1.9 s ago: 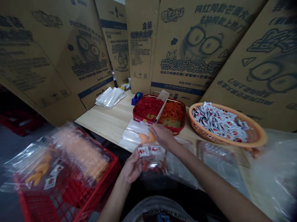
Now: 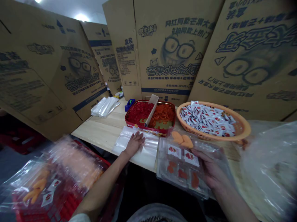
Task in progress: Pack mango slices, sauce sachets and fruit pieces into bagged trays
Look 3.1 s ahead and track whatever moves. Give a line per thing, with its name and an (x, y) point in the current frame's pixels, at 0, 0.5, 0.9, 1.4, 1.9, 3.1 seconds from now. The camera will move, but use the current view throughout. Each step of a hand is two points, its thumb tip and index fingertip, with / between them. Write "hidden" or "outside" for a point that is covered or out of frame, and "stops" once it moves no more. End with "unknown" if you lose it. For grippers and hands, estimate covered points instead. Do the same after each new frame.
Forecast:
filled clear snack tray: (182, 163) (185, 161) (172, 168) (190, 161) (194, 122) (187, 135)
clear plastic bag: (137, 147) (144, 139) (160, 160) (167, 167) (172, 165) (171, 166)
left hand: (145, 142)/(147, 139) (146, 140)/(147, 139) (159, 155)/(157, 146) (159, 151)/(156, 155) (167, 161)/(159, 159) (159, 153)/(155, 157)
right hand: (189, 151)/(188, 147) (196, 150)/(193, 144) (183, 154)/(180, 150) (203, 151)/(203, 144) (211, 125)/(212, 122) (202, 138)/(204, 134)

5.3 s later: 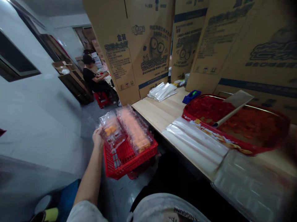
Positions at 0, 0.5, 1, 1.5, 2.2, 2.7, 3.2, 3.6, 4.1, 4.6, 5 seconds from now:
filled clear snack tray: (111, 129) (119, 129) stops
clear compartment tray: hidden outside outside outside outside outside (268, 192) (263, 193) (288, 202) (293, 210) (293, 208)

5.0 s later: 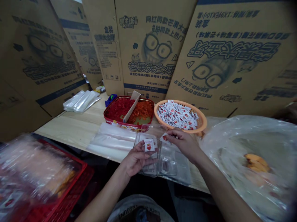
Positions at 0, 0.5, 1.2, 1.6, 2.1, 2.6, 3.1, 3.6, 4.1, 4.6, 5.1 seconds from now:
clear compartment tray: (155, 154) (160, 156) (160, 155) (165, 152) (189, 164) (211, 175) (226, 184) (225, 184) (215, 178) (206, 175) (178, 166)
white and red sauce sachet: (149, 146) (153, 147) (154, 146) (157, 148) (180, 158) (200, 167) (213, 173) (210, 173) (202, 168) (194, 167) (169, 160)
white and red sauce sachet: (166, 139) (165, 143) (169, 145) (172, 145) (198, 161) (223, 174) (238, 183) (236, 182) (226, 176) (217, 173) (186, 161)
orange mango slice: hidden hidden hidden hidden hidden hidden (260, 157) (212, 157) (207, 152) (197, 150) (171, 143)
orange mango slice: hidden hidden hidden hidden hidden hidden (267, 161) (227, 151) (220, 153) (211, 156) (179, 142)
left hand: (149, 158)/(148, 142) (154, 161)/(152, 144) (161, 159)/(155, 141) (158, 157)/(155, 142) (178, 169)/(177, 152) (202, 182)/(198, 160) (214, 189)/(210, 166) (212, 189)/(207, 165) (204, 186)/(199, 161) (196, 186)/(192, 160) (170, 177)/(168, 153)
right hand: (165, 137)/(163, 139) (160, 145)/(156, 137) (160, 143)/(162, 145) (253, 156)/(245, 151) (256, 165)/(260, 169) unknown

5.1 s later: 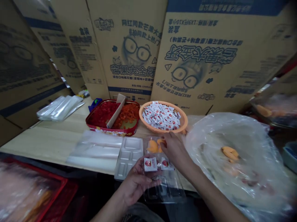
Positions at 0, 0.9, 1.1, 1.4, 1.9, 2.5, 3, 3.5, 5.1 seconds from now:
clear compartment tray: (159, 169) (91, 151) (90, 149) (88, 149) (88, 149) (84, 149) stops
white and red sauce sachet: (150, 164) (84, 154) (83, 150) (81, 151) (81, 151) (77, 150) stops
white and red sauce sachet: (166, 163) (98, 146) (96, 143) (94, 142) (93, 142) (89, 141) (89, 143) stops
orange mango slice: (152, 146) (85, 140) (84, 138) (81, 139) (79, 140) (75, 140) stops
orange mango slice: (161, 144) (93, 137) (91, 135) (87, 136) (87, 136) (82, 136) (84, 137) stops
small orange fruit pieces: hidden hidden hidden (120, 121) (99, 152) (95, 151) (96, 152) (97, 153) (95, 155)
small orange fruit pieces: hidden hidden hidden hidden hidden (121, 121) (72, 159) (80, 161) (78, 164)
left hand: (151, 183)/(150, 156) (83, 165)/(83, 148) (82, 160)/(83, 146) (81, 159)/(81, 146) (80, 160)/(79, 146) (78, 158)/(76, 146) (74, 155)/(75, 147) (74, 157)/(75, 149) (73, 159)/(74, 150)

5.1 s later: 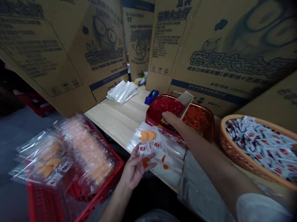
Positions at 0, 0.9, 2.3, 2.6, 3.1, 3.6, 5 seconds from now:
clear compartment tray: (151, 150) (161, 164) (159, 168) (159, 170) (158, 171) (157, 171) (238, 216)
white and red sauce sachet: (144, 149) (152, 161) (151, 164) (151, 166) (150, 167) (147, 166) (222, 194)
white and red sauce sachet: (158, 146) (169, 159) (167, 164) (167, 166) (165, 166) (163, 167) outside
orange mango slice: (144, 136) (154, 147) (153, 150) (153, 152) (151, 153) (150, 150) (244, 174)
orange mango slice: (151, 135) (163, 147) (162, 150) (162, 153) (160, 152) (159, 151) (268, 191)
small orange fruit pieces: (165, 163) (177, 182) (173, 186) (171, 188) (170, 191) (169, 194) outside
small orange fruit pieces: (146, 162) (154, 177) (152, 180) (150, 181) (148, 183) (146, 184) (211, 218)
small red fruit pieces: hidden (165, 178) (163, 182) (160, 184) (159, 186) (157, 189) outside
clear plastic tray lid: (197, 182) (199, 186) (200, 184) (209, 192) (159, 167) (158, 171) (232, 212)
left hand: (143, 155)/(140, 142) (152, 169)/(150, 154) (150, 173)/(148, 157) (148, 173)/(148, 159) (143, 165)/(151, 162) (147, 177)/(146, 158) (194, 171)/(189, 172)
right hand: (163, 118)/(162, 117) (199, 157)/(198, 150) (205, 156)/(203, 155) (218, 155)/(211, 159) (151, 134)/(154, 136) (165, 147)/(168, 140) (266, 212)/(253, 195)

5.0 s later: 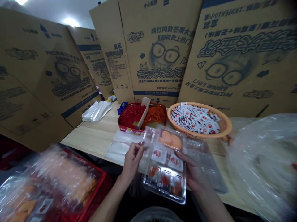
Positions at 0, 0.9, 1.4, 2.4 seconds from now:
clear compartment tray: (166, 163) (182, 159) (183, 124) (173, 143)
white and red sauce sachet: (158, 155) (174, 148) (177, 117) (165, 137)
white and red sauce sachet: (175, 162) (190, 159) (189, 131) (181, 146)
orange mango slice: (166, 138) (182, 136) (194, 114) (177, 125)
orange mango slice: (175, 142) (192, 142) (203, 121) (188, 130)
small orange fruit pieces: (177, 188) (190, 180) (175, 145) (176, 164)
small orange fruit pieces: (154, 173) (167, 167) (160, 129) (157, 153)
small red fruit pieces: (165, 181) (177, 172) (168, 137) (166, 158)
clear plastic tray lid: (166, 163) (182, 159) (183, 124) (173, 143)
clear plastic bag: (148, 154) (157, 164) (165, 164) (160, 173)
left hand: (142, 148)/(141, 151) (144, 154)/(145, 158) (153, 166)/(147, 165) (149, 164)/(147, 161)
right hand: (175, 153)/(172, 148) (189, 150)/(191, 145) (197, 127)/(199, 123) (183, 141)/(186, 134)

